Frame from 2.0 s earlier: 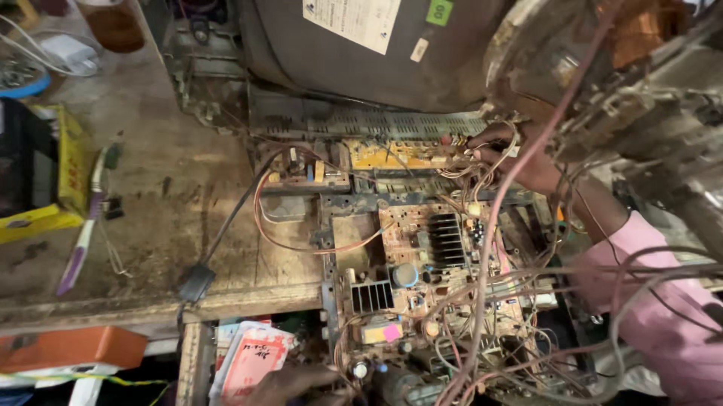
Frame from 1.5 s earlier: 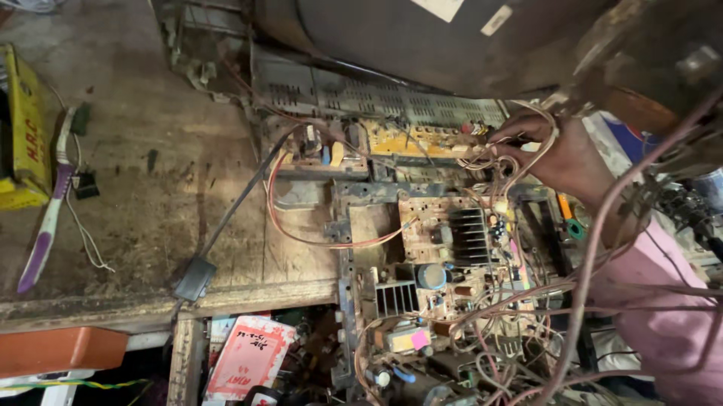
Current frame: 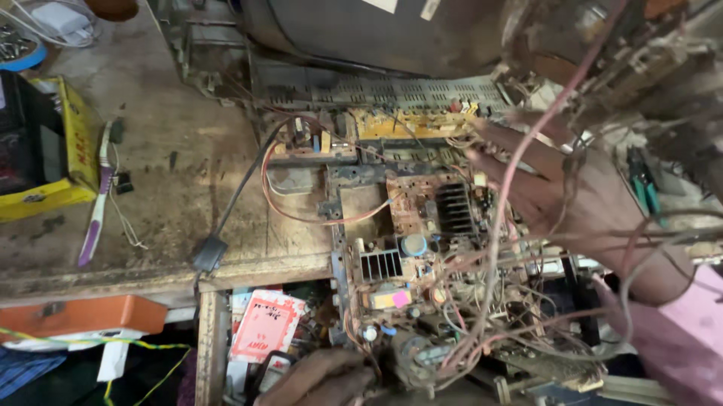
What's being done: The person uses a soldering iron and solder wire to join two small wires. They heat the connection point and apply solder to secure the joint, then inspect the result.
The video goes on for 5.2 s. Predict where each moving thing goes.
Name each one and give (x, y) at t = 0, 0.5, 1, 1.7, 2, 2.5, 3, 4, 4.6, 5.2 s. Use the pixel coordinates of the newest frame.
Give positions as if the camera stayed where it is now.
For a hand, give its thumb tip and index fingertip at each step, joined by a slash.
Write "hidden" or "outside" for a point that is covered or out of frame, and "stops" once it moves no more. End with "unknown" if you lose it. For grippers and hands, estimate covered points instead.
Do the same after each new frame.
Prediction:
TV main circuit board in plastic chassis: (450, 265) (456, 270) (462, 264) (480, 247) (481, 238) (478, 248) (483, 248) (483, 251) (469, 256) (627, 269)
small white wire connector: (480, 178) (442, 158) (444, 195) (468, 192) (469, 195) (460, 199) (460, 198) hidden (473, 214) hidden
left hand: (354, 393)/(356, 372) outside/(369, 328) outside/(378, 320) (349, 318)/(357, 316) (423, 381)/(356, 302) (432, 375)/(365, 300) (424, 387)/(367, 301) (447, 391)/(377, 312) (415, 359)/(382, 314) (463, 332)/(431, 320)
right hand: (509, 185)/(488, 173) (487, 177)/(483, 163) (473, 200)/(459, 193) (465, 197)/(446, 182) (473, 198)/(466, 185) (502, 219)/(476, 196) (481, 202)/(476, 194) (489, 212)/(470, 206) (716, 294)/(718, 287) outside

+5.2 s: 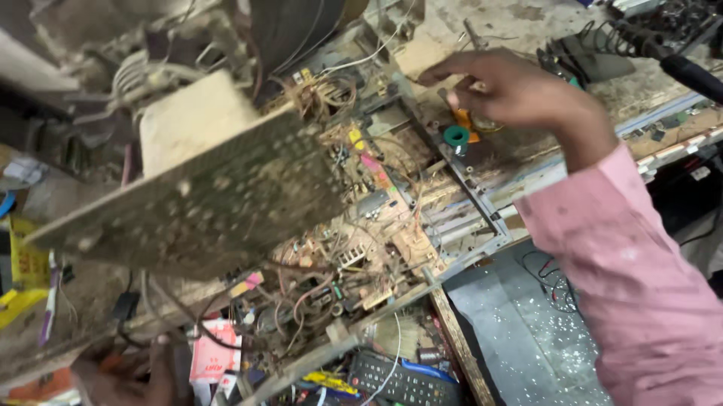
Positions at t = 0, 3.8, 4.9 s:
TV main circuit board in plastic chassis: (345, 220) (164, 212) (354, 123)
left hand: (164, 336)/(103, 337) (71, 343)/(34, 287) unknown
right hand: (448, 102)/(428, 77) (361, 216)/(373, 197) (434, 173)/(420, 156)

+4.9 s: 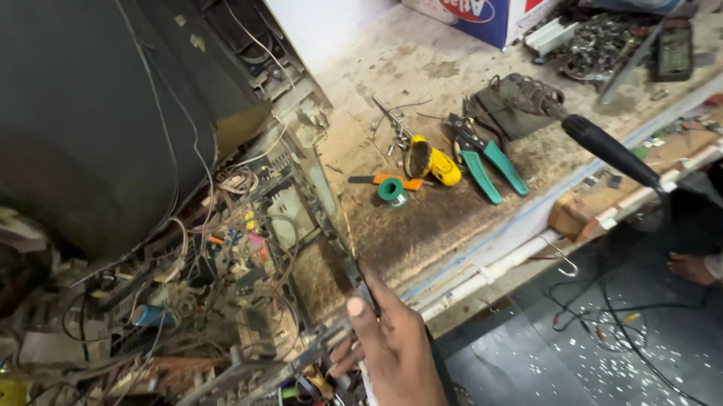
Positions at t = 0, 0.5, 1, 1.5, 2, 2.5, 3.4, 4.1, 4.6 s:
TV main circuit board in plastic chassis: (215, 288) (201, 296) (170, 308) (130, 359) outside outside (92, 366) (185, 326) (239, 275)
black power cord with ferrite block: outside outside outside outside outside outside (124, 405) outside outside
right hand: (355, 305)/(355, 264) (348, 296)/(348, 262) (330, 286)/(328, 269) (331, 304)/(333, 286) (311, 350)/(350, 327) (322, 373)/(313, 349) outside outside (328, 386)/(358, 383)

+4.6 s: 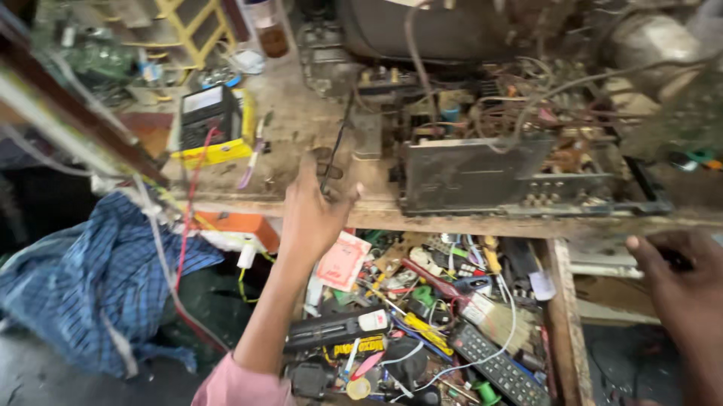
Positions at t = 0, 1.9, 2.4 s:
black power cord with ferrite block: (324, 186) hidden (269, 265)
right hand: (624, 242)/(642, 254) (583, 351)/(588, 343) outside

